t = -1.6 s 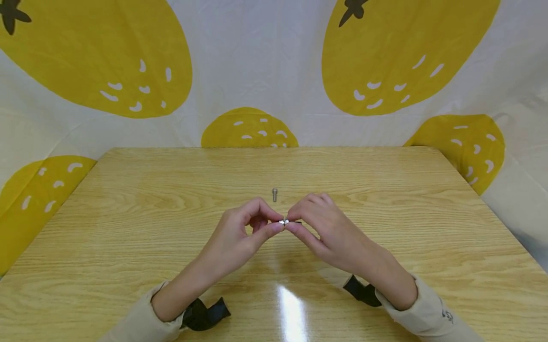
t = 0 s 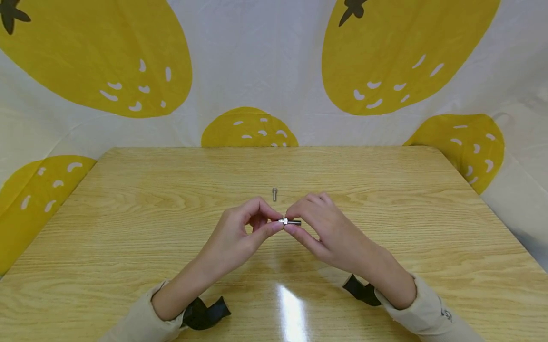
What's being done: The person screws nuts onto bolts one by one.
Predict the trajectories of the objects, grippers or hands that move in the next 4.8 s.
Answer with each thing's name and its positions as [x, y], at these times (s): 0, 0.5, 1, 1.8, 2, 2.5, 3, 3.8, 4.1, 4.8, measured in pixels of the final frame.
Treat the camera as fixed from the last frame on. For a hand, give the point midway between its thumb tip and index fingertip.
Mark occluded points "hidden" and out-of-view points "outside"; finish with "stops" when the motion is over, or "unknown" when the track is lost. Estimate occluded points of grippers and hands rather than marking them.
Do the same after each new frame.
silver bolt: [290, 222] [290, 218] [269, 204] [255, 211] stops
silver hex nut: [286, 221] [285, 218] [265, 204] [251, 212] stops
silver bolt: [275, 195] [275, 195] [275, 195] [275, 195] [275, 195] [275, 195] [270, 195] [268, 186] [277, 175] [291, 183]
silver hex nut: hidden hidden [288, 218] [288, 218] [288, 218] [288, 218] [288, 218] [288, 218] [288, 218] [291, 201]
left hand: [282, 226] [281, 223] [262, 205] [248, 210] [255, 201] [274, 191] [268, 196] [265, 189] [272, 177] [283, 189]
right hand: [285, 228] [284, 223] [292, 209] [295, 211] [295, 212] [295, 213] [295, 214] [292, 213] [285, 216] [287, 222]

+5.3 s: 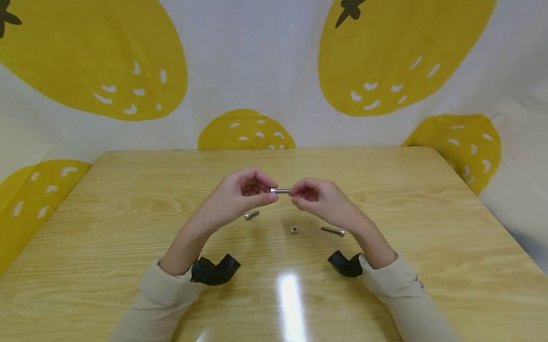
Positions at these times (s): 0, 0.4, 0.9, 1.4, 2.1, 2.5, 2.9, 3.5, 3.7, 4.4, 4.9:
silver bolt: [281, 191] [288, 191] stops
silver hex nut: [292, 192] [300, 192] stops
left hand: [275, 194] [282, 195] stops
right hand: [290, 200] [300, 192] [298, 194] [299, 193] [301, 193] [302, 193] [300, 197] [300, 196] [301, 199] [301, 197] [300, 194]

